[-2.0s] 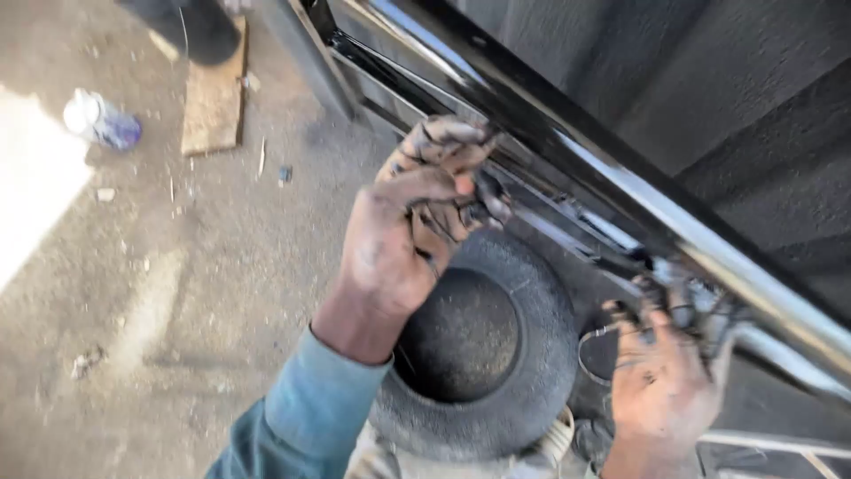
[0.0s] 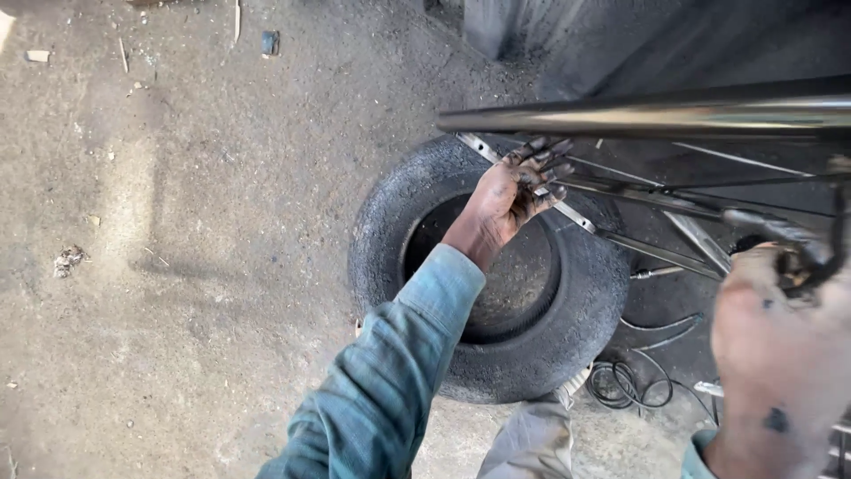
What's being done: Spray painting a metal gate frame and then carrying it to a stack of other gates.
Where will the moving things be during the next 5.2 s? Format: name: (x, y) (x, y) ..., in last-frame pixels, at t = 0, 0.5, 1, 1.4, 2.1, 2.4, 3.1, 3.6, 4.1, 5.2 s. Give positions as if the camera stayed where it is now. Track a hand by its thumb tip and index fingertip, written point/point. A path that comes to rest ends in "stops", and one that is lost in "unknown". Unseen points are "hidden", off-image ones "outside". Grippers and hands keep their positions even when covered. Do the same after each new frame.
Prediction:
metal gate frame: (665, 193) (676, 172) (628, 126) (562, 95) outside outside outside (557, 139) stops
paint spray gun with metal cup: (665, 271) (665, 271) (665, 271) (665, 271) (665, 271) (665, 271) (665, 271) (665, 271) (665, 271) (814, 302)
coiled black air hose: (622, 383) (622, 383) (622, 383) (622, 383) (622, 383) (622, 383) (622, 383) (622, 383) (622, 383) (681, 363)
left hand: (541, 188)/(558, 142) (508, 154)/(516, 114) (469, 137)/(472, 117) (435, 135)/(441, 127) (343, 237)/(349, 207) (326, 325)/(324, 292) (323, 355)/(318, 321) (410, 364)/(412, 332) (602, 363)/(589, 337) (619, 380)/(626, 355)
right hand: (776, 249)/(802, 242) (657, 200)/(704, 95) (517, 144)/(537, 80) (425, 136)/(423, 73) (451, 93)/(456, 20) (472, 62)/outside (472, 72)/(478, 6) (596, 407)/(600, 393) (709, 295)/(712, 298) (767, 323)/(772, 318)

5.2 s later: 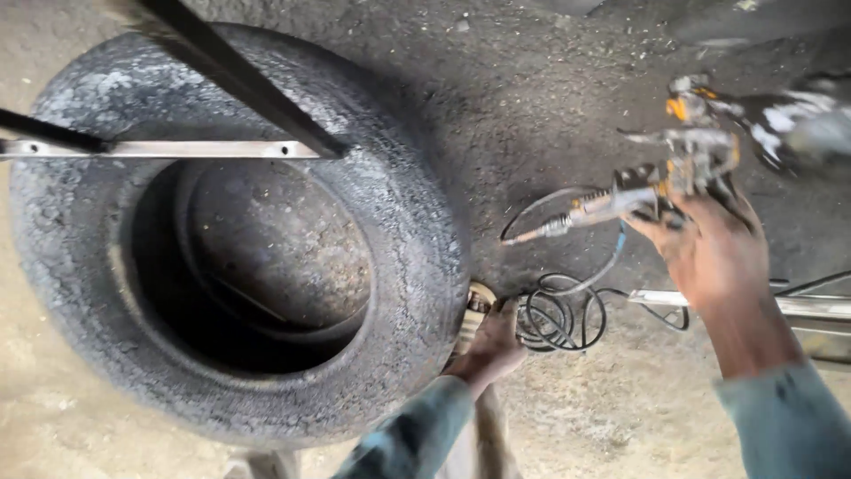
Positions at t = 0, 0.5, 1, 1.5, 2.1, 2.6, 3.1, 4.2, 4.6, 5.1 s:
paint spray gun with metal cup: (705, 153) (785, 327) hidden hidden outside outside outside (89, 436) (83, 380) outside
coiled black air hose: (548, 319) (556, 356) outside outside outside outside outside outside outside outside
left hand: (506, 345)/(515, 297) (531, 354)/(522, 351) outside/(268, 452) outside outside outside outside outside outside/(233, 471) outside/(210, 467)
right hand: (677, 192)/(684, 179) (722, 408)/(689, 382) outside outside outside outside outside outside/(187, 423) (194, 444)/(180, 415) (39, 433)/(85, 400)

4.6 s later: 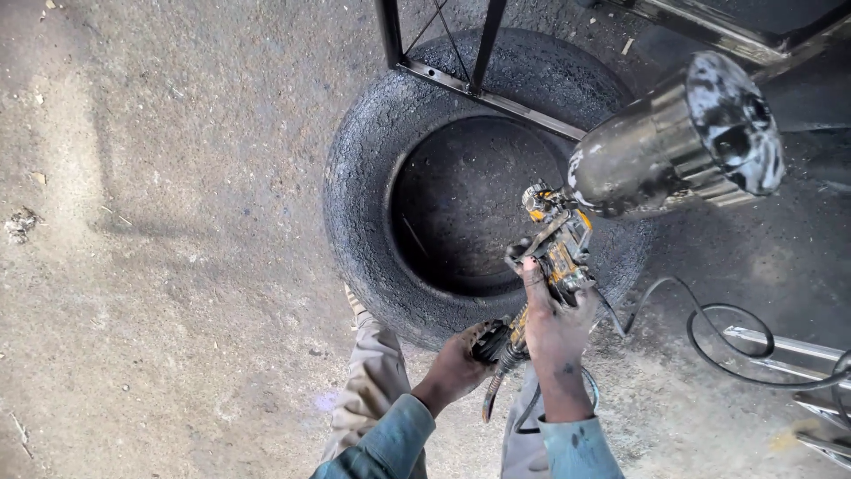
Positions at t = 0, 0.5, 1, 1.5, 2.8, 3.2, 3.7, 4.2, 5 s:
paint spray gun with metal cup: (572, 220) (556, 199) (623, 215) (584, 200) (474, 140) (453, 141) (646, 161) (821, 43) outside
coiled black air hose: (489, 342) (475, 330) (474, 321) (468, 320) (424, 295) (416, 296) (456, 305) (522, 308) (502, 297)
left hand: (499, 366)/(497, 326) (484, 353)/(487, 317) (482, 352)/(499, 315) (479, 345)/(494, 312) (441, 324)/(444, 285) (430, 324)/(433, 282) (452, 336)/(467, 292) (520, 339)/(542, 298) (509, 336)/(531, 288)
right hand: (564, 284)/(556, 266) (519, 239)/(536, 233) (584, 243)/(600, 237) (541, 231)/(554, 227) (447, 182)/(466, 189) (421, 176)/(453, 183) (578, 218)/(599, 224) (719, 131)/(726, 139) (621, 63)/(633, 56)

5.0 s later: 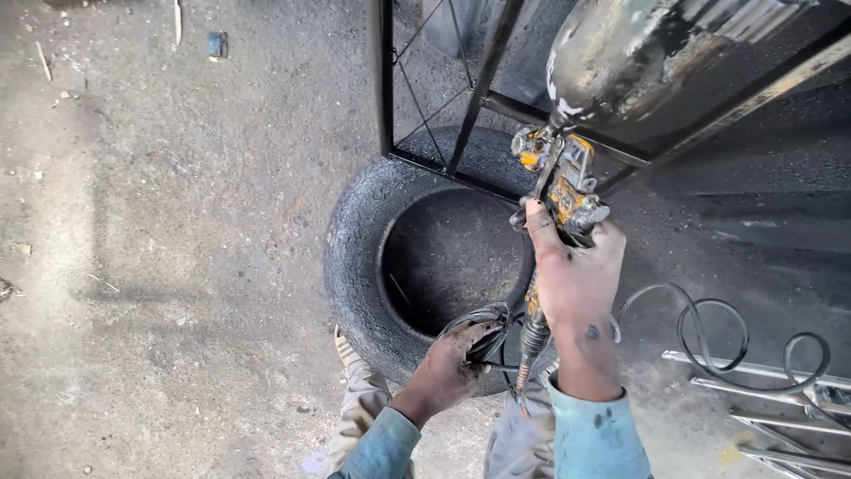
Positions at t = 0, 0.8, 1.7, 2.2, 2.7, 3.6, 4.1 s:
paint spray gun with metal cup: (565, 160) (690, 251) outside outside outside hidden hidden
coiled black air hose: (481, 333) (479, 354) outside (646, 382) (656, 368) (717, 387) (659, 311)
left hand: (488, 361)/(500, 324) (484, 388)/(499, 343) outside (660, 448)/(693, 351) (652, 435)/(686, 342) (679, 445)/(770, 373) (587, 392)/(720, 321)
right hand: (535, 203)/(541, 197) (623, 309)/(664, 276) outside outside outside unknown

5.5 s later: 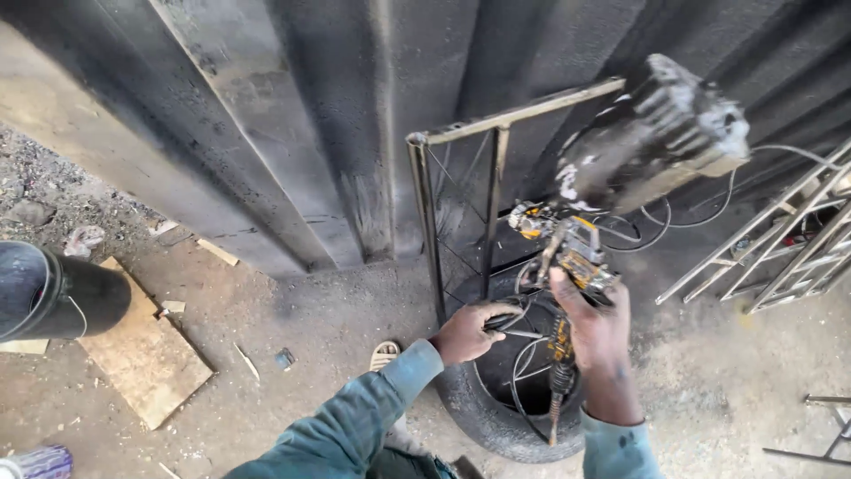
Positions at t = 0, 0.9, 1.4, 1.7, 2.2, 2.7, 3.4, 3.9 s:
paint spray gun with metal cup: (574, 233) (688, 138) (756, 85) (683, 88) (545, 117) (542, 78) (488, 108) (617, 83)
coiled black air hose: (508, 319) (494, 262) (503, 262) (504, 262) (475, 263) (458, 259) (457, 268) (465, 261)
left hand: (510, 333)/(525, 306) (486, 287)/(506, 262) (495, 283)/(514, 256) (492, 284)/(515, 258) (461, 281)/(486, 256) (440, 278)/(465, 250) (438, 286)/(464, 261) (445, 279)/(471, 255)
right hand: (545, 266)/(552, 254) (652, 154)/(651, 173) (723, 104)/(725, 105) (653, 124)/(657, 146) (520, 146)/(527, 147) (517, 104)/(523, 102) (462, 132)/(479, 136) (584, 104)/(596, 96)

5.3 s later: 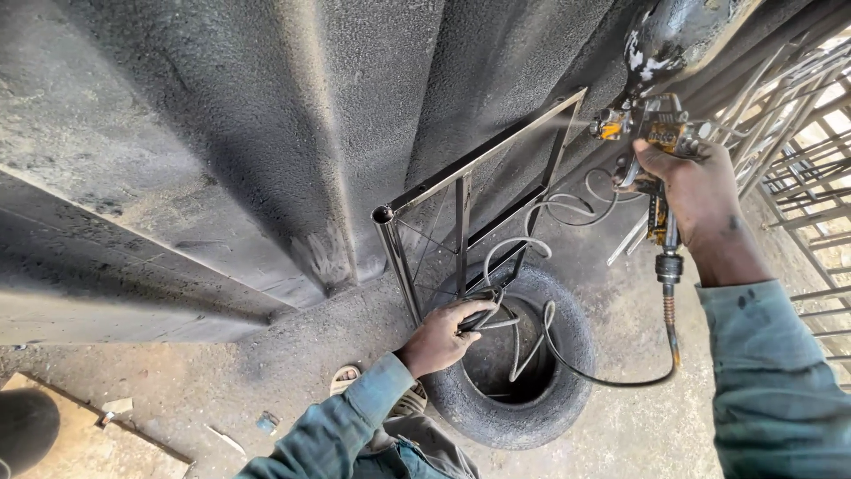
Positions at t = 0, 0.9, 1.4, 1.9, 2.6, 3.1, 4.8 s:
metal gate frame: (472, 233) (472, 233) (472, 233) (472, 233) (472, 233) (472, 241) (533, 297)
paint spray gun with metal cup: (658, 122) (692, 97) (764, 211) (686, 249) (630, 277) (616, 264) hidden
coiled black air hose: (484, 309) (483, 310) (558, 410) (649, 391) stops
left hand: (479, 338)/(496, 306) (477, 337)/(494, 306) (532, 444)/(565, 423) (511, 424)/(527, 397) (405, 277)/(407, 240) (402, 263)/(406, 224) (515, 422)/(526, 402)
right hand: (638, 146)/(639, 146) (670, 125)/(668, 126) (749, 252)/(741, 235) unknown

